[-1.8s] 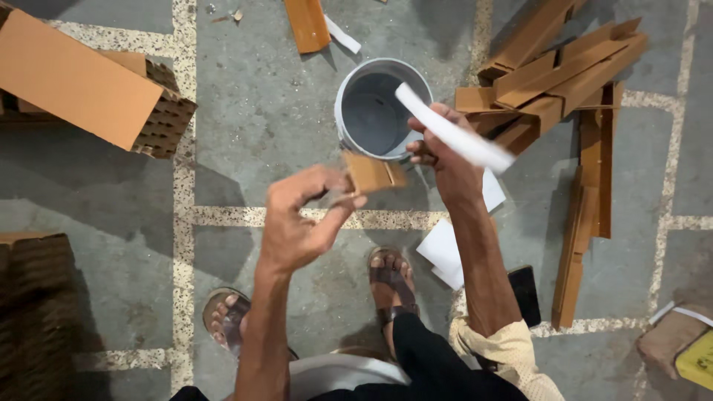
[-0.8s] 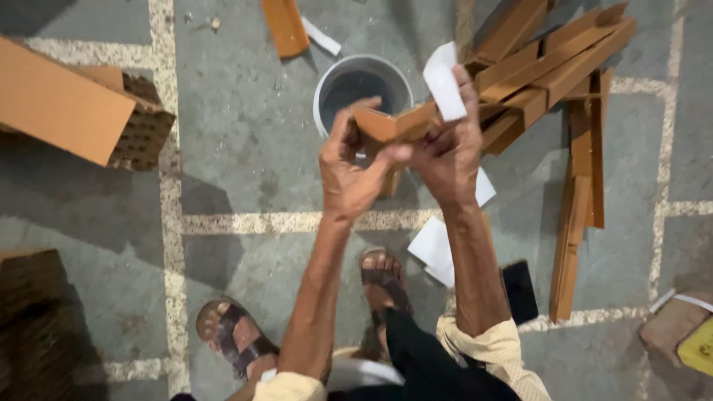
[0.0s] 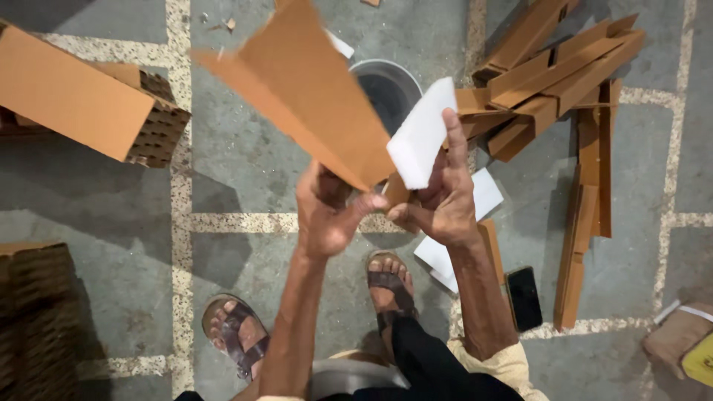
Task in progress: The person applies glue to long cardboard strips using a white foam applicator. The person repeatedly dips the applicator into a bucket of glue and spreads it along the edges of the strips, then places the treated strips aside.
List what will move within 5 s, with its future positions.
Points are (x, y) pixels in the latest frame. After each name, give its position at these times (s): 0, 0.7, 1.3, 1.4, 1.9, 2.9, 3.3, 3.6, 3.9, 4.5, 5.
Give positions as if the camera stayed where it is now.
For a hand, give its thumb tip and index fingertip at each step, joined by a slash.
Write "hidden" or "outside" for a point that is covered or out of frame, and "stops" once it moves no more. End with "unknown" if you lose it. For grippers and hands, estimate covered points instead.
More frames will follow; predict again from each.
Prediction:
notched brown cardboard angle strip: (317, 111) (314, 169) (332, 192) (324, 194) (296, 191) (335, 163) (348, 164) (368, 162) (376, 160) (372, 165) (353, 162)
long white foam applicator: (422, 134) (388, 108) (375, 77) (394, 82) (368, 92) (429, 117) (461, 61) (418, 124) (452, 68) (498, 12) (432, 90)
left hand: (383, 197)/(367, 162) (303, 175)/(306, 156) (320, 214)/(334, 200) (318, 223)/(336, 206) (275, 245)/(322, 225) (304, 238)/(334, 210) (314, 241)/(344, 207) (337, 250)/(358, 207) (343, 254)/(360, 210) (339, 259)/(357, 211) (326, 259)/(346, 209)
right hand: (391, 212)/(451, 113) (387, 172)/(423, 99) (376, 108)/(388, 99) (381, 108)/(387, 94) (374, 111)/(370, 97) (428, 119)/(429, 128) (448, 87)/(438, 94) (397, 113)/(397, 83) (440, 46)/(439, 27) (437, 47)/(443, 41) (387, 120)/(388, 120)

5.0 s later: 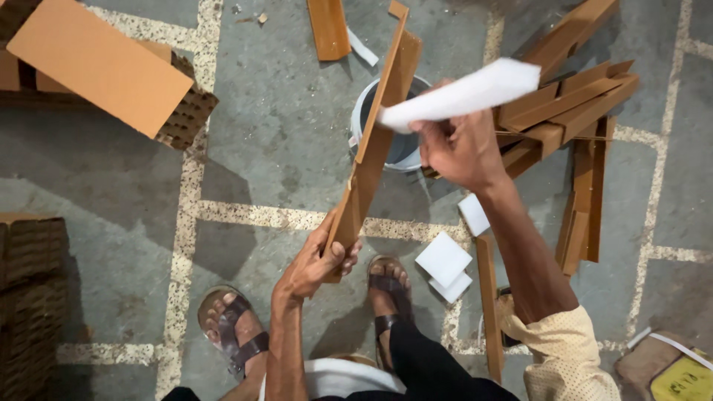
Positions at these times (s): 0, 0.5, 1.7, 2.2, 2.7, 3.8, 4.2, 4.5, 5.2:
notched brown cardboard angle strip: (373, 156) (350, 206) (315, 191) (314, 192) (314, 190) (316, 186) (320, 189) (319, 187) (309, 184)
long white foam applicator: (462, 95) (369, 172) (306, 83) (347, 142) (301, 63) (300, 56) (322, 56) (305, 60) (328, 172)
left hand: (340, 247)/(356, 203) (339, 239)/(349, 252) (296, 220)/(307, 243) (295, 218)/(306, 227) (295, 218)/(306, 239) (300, 217)/(311, 233) (299, 217)/(312, 233) (300, 217)/(312, 230) (301, 209)/(314, 216)
right hand: (415, 118)/(415, 118) (360, 196)/(343, 184) (315, 110)/(312, 97) (345, 178)/(344, 179) (311, 93)/(308, 81) (314, 84)/(312, 72) (330, 87)/(328, 67) (318, 86)/(315, 63) (338, 198)/(329, 196)

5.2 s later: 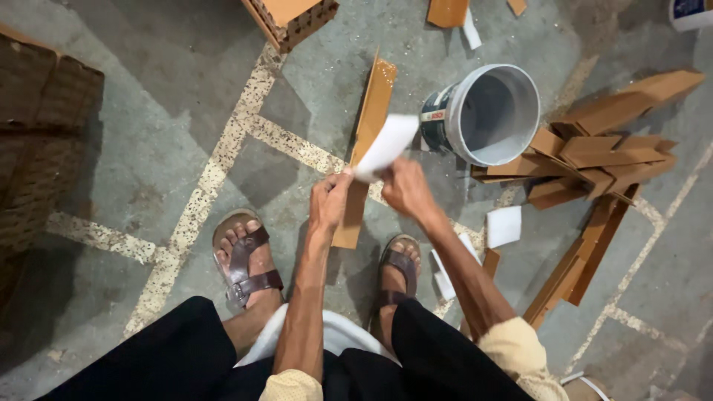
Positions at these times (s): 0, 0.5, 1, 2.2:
notched brown cardboard angle strip: (363, 150) (368, 137) (373, 132) (395, 132)
long white foam applicator: (387, 146) (552, 119) (467, 106) (410, 211)
left hand: (347, 171)/(353, 183) (339, 173)/(358, 172) (346, 176)/(356, 179) (381, 195)/(388, 195)
right hand: (387, 174)/(377, 170) (513, 131)/(521, 122) (464, 130)/(463, 131) (410, 220)/(410, 190)

